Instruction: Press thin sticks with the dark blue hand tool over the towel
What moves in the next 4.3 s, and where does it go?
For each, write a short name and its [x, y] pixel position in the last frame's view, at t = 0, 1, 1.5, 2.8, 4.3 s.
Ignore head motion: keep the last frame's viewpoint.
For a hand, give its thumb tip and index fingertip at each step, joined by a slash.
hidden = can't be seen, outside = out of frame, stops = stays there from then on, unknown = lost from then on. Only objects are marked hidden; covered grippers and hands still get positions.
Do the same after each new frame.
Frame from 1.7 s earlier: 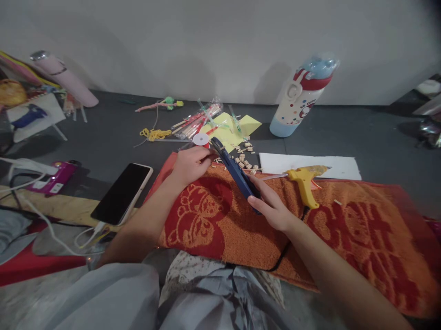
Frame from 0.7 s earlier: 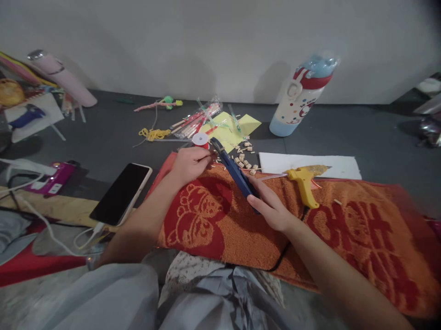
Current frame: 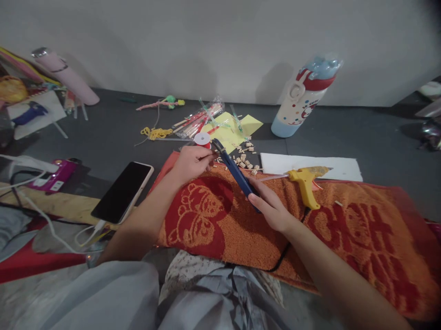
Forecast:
dark blue hand cutter: [236, 173] [239, 169] [237, 164] [237, 171] [236, 177]
left hand: [214, 156]/[211, 167] [218, 152]/[215, 147] [253, 180]/[245, 174] [214, 149]/[215, 152] [219, 157]/[215, 157]

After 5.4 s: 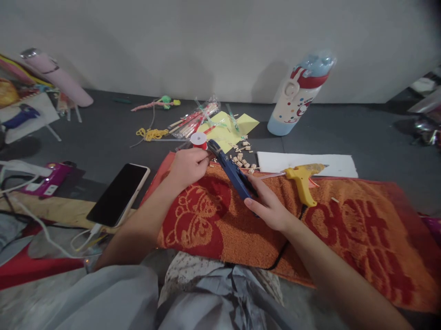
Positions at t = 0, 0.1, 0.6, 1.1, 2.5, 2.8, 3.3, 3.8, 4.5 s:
thin wooden stick: [209, 155] [209, 155] [207, 153] [207, 152] [206, 151] [206, 152] [203, 153] [203, 153] [200, 154]
left hand: [206, 158]/[202, 168] [208, 157]/[204, 168] [209, 155]/[209, 164] [205, 153]/[205, 163] [207, 152]/[207, 160] [207, 153]/[204, 165] [208, 155]/[205, 165] [211, 155]/[205, 165] [211, 156]/[208, 165]

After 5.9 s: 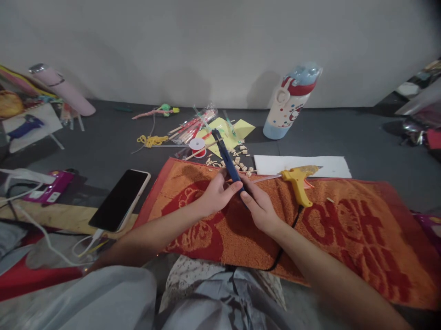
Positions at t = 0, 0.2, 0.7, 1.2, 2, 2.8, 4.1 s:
dark blue hand cutter: [229, 165] [229, 165] [229, 167] [232, 169] [232, 166] [231, 178] [232, 173]
thin wooden stick: [201, 151] [201, 152] [201, 151] [203, 152] [204, 152] [204, 159] [208, 158]
left hand: [244, 182]/[239, 174] [245, 182]/[238, 174] [244, 179]/[240, 174] [246, 184]/[246, 176] [248, 183]/[241, 178] [214, 160]/[213, 156] [214, 160]/[213, 163]
right hand: [241, 193]/[233, 174] [242, 192]/[233, 175] [240, 190]/[232, 173] [235, 196]/[230, 178] [238, 190]/[231, 180] [238, 203]/[235, 180] [240, 200]/[239, 177]

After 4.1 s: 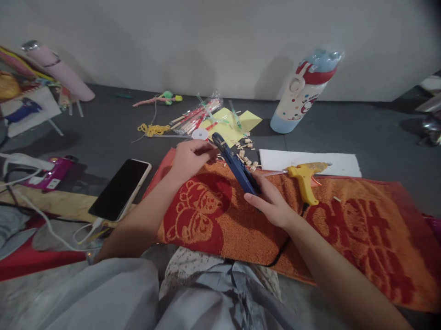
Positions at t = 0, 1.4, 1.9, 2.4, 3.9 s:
left hand: [218, 152]/[216, 155] [218, 155]/[220, 161] [223, 154]/[216, 166] [221, 153]/[215, 166] [253, 176]/[243, 174]
right hand: [244, 195]/[243, 170] [244, 197]/[243, 170] [243, 196]/[242, 171] [242, 195]/[241, 176] [240, 184]/[235, 180]

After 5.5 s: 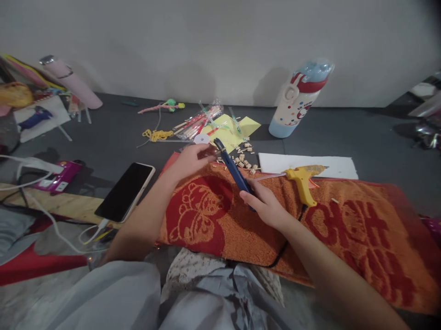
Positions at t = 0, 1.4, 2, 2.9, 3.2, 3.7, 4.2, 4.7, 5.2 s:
thin wooden stick: [209, 154] [209, 158] [208, 161] [214, 156] [214, 156] [214, 155] [214, 156] [204, 171] [210, 165]
left hand: [217, 156]/[217, 153] [221, 164]/[222, 156] [216, 168]/[216, 162] [216, 159]/[218, 161] [218, 158]/[218, 161] [216, 158]/[217, 161] [221, 157]/[218, 163] [222, 162]/[219, 163] [221, 159]/[214, 169]
right hand: [239, 192]/[237, 182] [244, 201]/[242, 176] [247, 205]/[237, 182] [245, 198]/[244, 172] [246, 198]/[244, 172] [245, 195]/[245, 173] [245, 192]/[241, 183] [243, 193]/[244, 196] [243, 192]/[241, 190]

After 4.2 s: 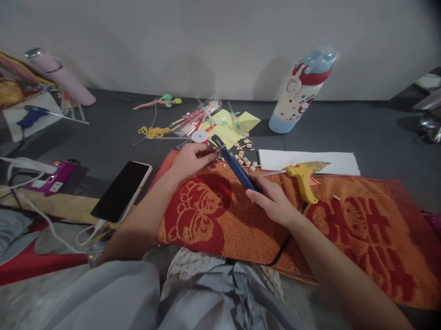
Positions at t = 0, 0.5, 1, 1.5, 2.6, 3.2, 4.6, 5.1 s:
dark blue hand cutter: [236, 168] [234, 174] [235, 172] [233, 172] [235, 174] [253, 163] [255, 162] [244, 167]
thin wooden stick: [212, 153] [202, 169] [208, 162] [203, 168] [206, 164] [219, 170] [214, 154] [208, 147]
short cut wooden piece: hidden hidden hidden hidden [229, 167] [226, 208] hidden hidden
left hand: [220, 155]/[216, 160] [220, 160]/[217, 161] [220, 156]/[213, 166] [221, 158]/[213, 166] [216, 161]/[211, 168] [223, 175]/[220, 177] [218, 160]/[219, 159] [211, 147]/[215, 149]
right hand: [244, 191]/[240, 181] [242, 191]/[244, 194] [243, 190]/[241, 188] [240, 195]/[239, 182] [244, 190]/[246, 194] [259, 174]/[255, 184] [260, 173]/[255, 184] [249, 185]/[243, 184]

